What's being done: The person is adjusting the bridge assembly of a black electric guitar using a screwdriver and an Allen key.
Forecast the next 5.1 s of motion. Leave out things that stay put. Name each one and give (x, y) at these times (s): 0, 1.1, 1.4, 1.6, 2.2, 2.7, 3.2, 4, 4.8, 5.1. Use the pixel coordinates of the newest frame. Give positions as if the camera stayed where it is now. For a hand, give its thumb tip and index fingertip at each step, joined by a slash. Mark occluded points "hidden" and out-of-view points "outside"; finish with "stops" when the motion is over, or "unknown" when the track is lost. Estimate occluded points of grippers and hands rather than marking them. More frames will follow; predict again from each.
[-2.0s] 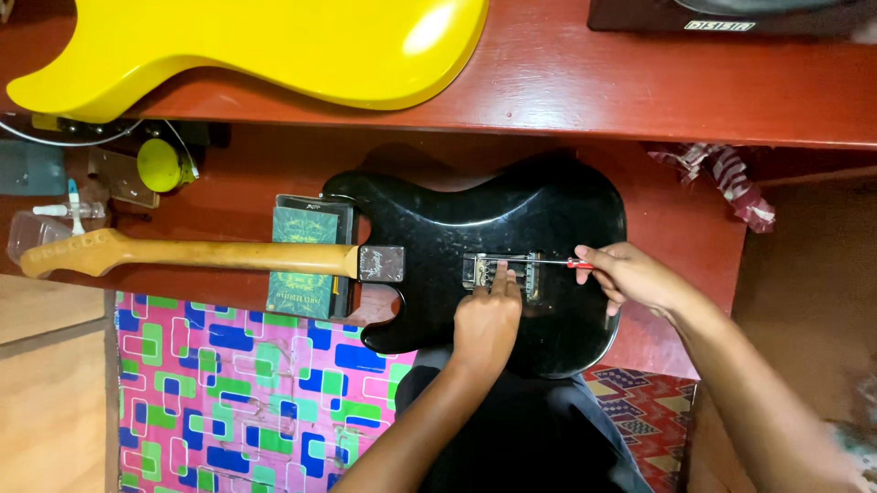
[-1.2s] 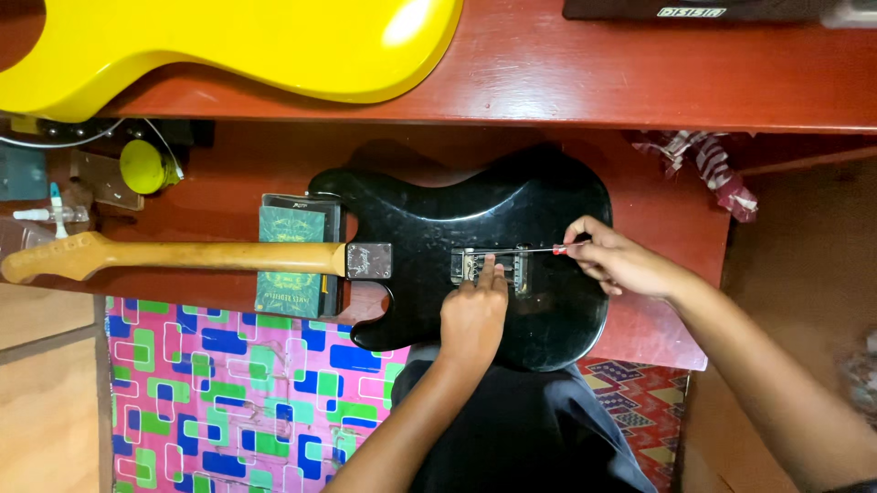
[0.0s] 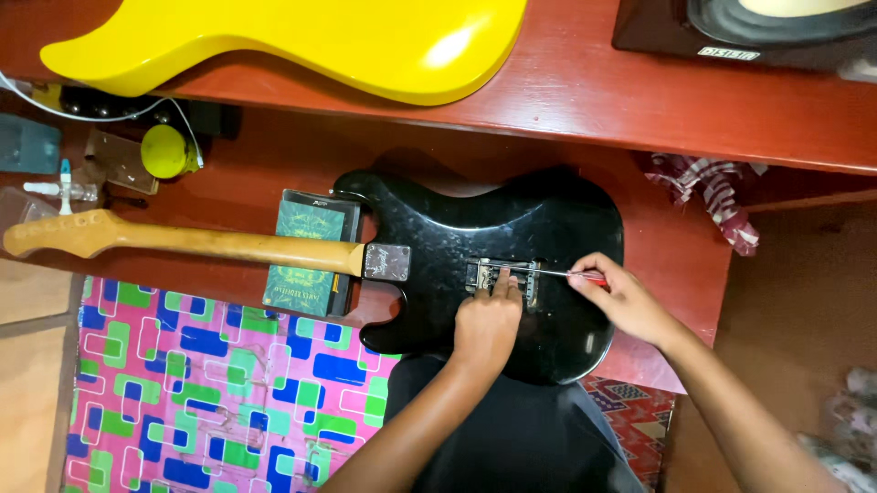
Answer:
red-handled screwdriver: (551, 273) (553, 313) (550, 305) (551, 306) (550, 307) (551, 305) (580, 315) (609, 272) (543, 271) (543, 273)
left hand: (508, 292)/(510, 286) (524, 267)/(511, 292) (521, 267)/(510, 293) (522, 266)/(512, 291) (520, 270)/(510, 291) (514, 268)/(507, 288) (514, 286)/(514, 293) (502, 301)/(506, 284) (504, 300)/(508, 291) (521, 299)/(507, 280)
right hand: (573, 281)/(571, 274) (574, 317)/(561, 313) (580, 305)/(566, 312) (576, 305)/(562, 305) (573, 320)/(572, 315) (571, 324)/(569, 308) (609, 312)/(603, 334) (642, 290)/(623, 306) (572, 266)/(564, 283) (573, 267)/(564, 284)

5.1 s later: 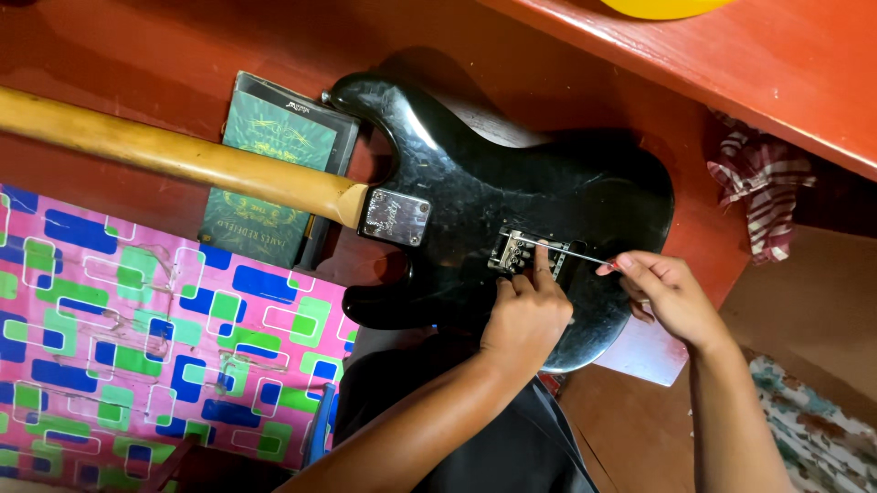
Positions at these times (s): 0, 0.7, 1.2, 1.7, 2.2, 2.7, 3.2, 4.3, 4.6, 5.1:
left hand: (550, 284)/(539, 260) (531, 282)/(541, 252) (539, 284)/(535, 273) (532, 279)/(534, 282) (543, 265)/(539, 275) (545, 266)/(542, 280) (547, 264)/(542, 277) stops
right hand: (622, 260)/(598, 274) (623, 258)/(600, 274) (625, 255)/(599, 274) (622, 256)/(599, 278) (625, 254)/(618, 286) (624, 251)/(631, 285) (638, 262)/(627, 265) (640, 253)/(615, 257) (642, 253)/(618, 260) (640, 247)/(619, 292)

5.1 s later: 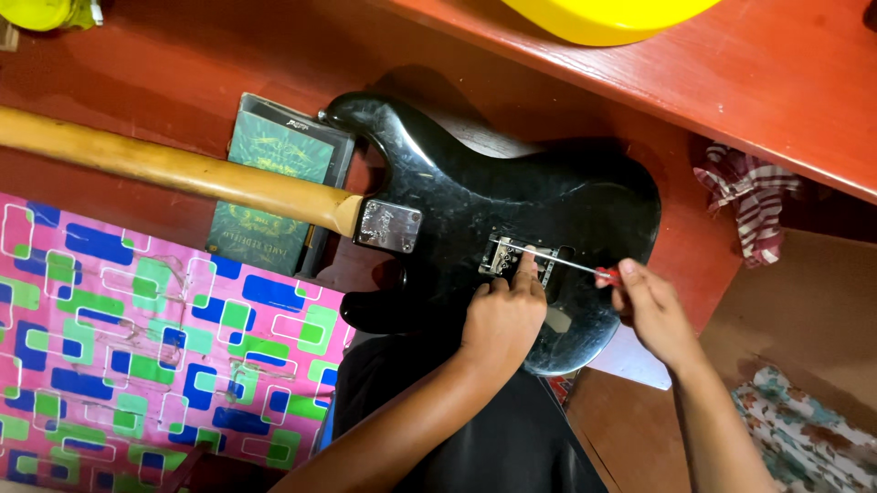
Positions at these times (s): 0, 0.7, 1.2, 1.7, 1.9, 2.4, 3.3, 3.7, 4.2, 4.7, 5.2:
red-handled screwdriver: (571, 264) (574, 258) (642, 262) (623, 283) (626, 288) (649, 298) (641, 298) (666, 300) (423, 330) (134, 275) (66, 264)
left hand: (529, 273)/(527, 280) (529, 270)/(527, 279) (514, 277)/(525, 270) (532, 276)/(541, 279) (546, 283)/(542, 296) (546, 281)/(543, 284) (545, 282)/(542, 290) (547, 288)/(561, 277) (447, 361)/(473, 346) (123, 292)/(146, 284) (94, 286)/(133, 280)
right hand: (625, 253)/(606, 298) (623, 262)/(607, 275) (688, 290)/(658, 296) (662, 309)/(632, 311) (664, 319)/(634, 320) (677, 330)/(649, 331) (669, 325)/(640, 329) (688, 331)/(655, 328) (426, 386)/(418, 382) (118, 336)/(127, 320) (55, 323)/(69, 318)

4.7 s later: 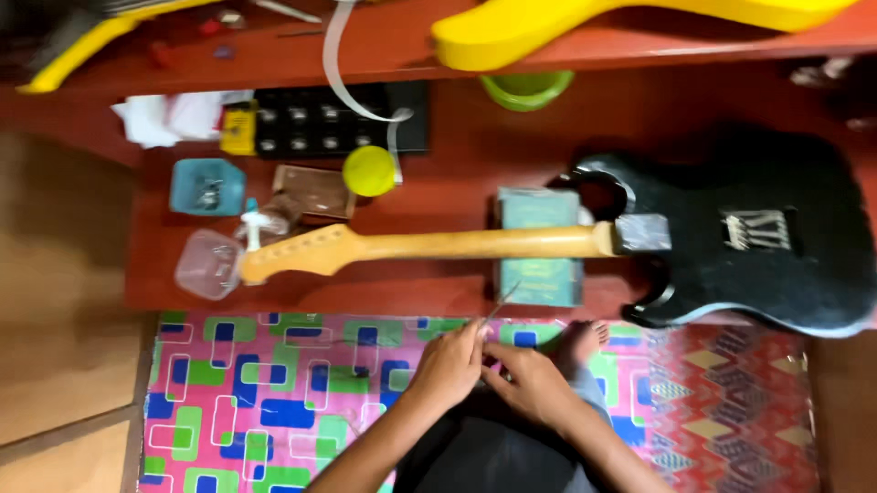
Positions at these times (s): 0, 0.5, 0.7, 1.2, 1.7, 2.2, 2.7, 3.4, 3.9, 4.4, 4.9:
red-handled screwdriver: (493, 312) (419, 339) (382, 326) (473, 279) (570, 230) (568, 230) (450, 277) (390, 256) stops
black electric guitar: (689, 231) (689, 231) (689, 231) (689, 231) (689, 231) (689, 231) (689, 231) (686, 224) (691, 224) (734, 224) (738, 223)
stack of books with green cover: (539, 248) (539, 248) (539, 248) (539, 248) (535, 242) (535, 239) (536, 237) (536, 237) (538, 235) (502, 234) (466, 232)
left hand: (482, 333)/(485, 330) (421, 364)/(433, 360) (381, 348)/(386, 356) (500, 301)/(493, 287) (558, 255)/(556, 223) (556, 255)/(556, 224) (444, 309)/(449, 297) (467, 291)/(454, 285) (583, 282)/(547, 249) (536, 286)/(509, 251) (500, 281)/(468, 247)
right hand: (482, 371)/(479, 362) (420, 387)/(423, 384) (398, 375)/(392, 371) (552, 287)/(595, 265) (532, 293)/(577, 262) (537, 291)/(579, 261) (546, 291)/(563, 264) (587, 242)/(581, 221) (591, 245)/(581, 221) (629, 251)/(616, 219) (631, 250)/(619, 216)

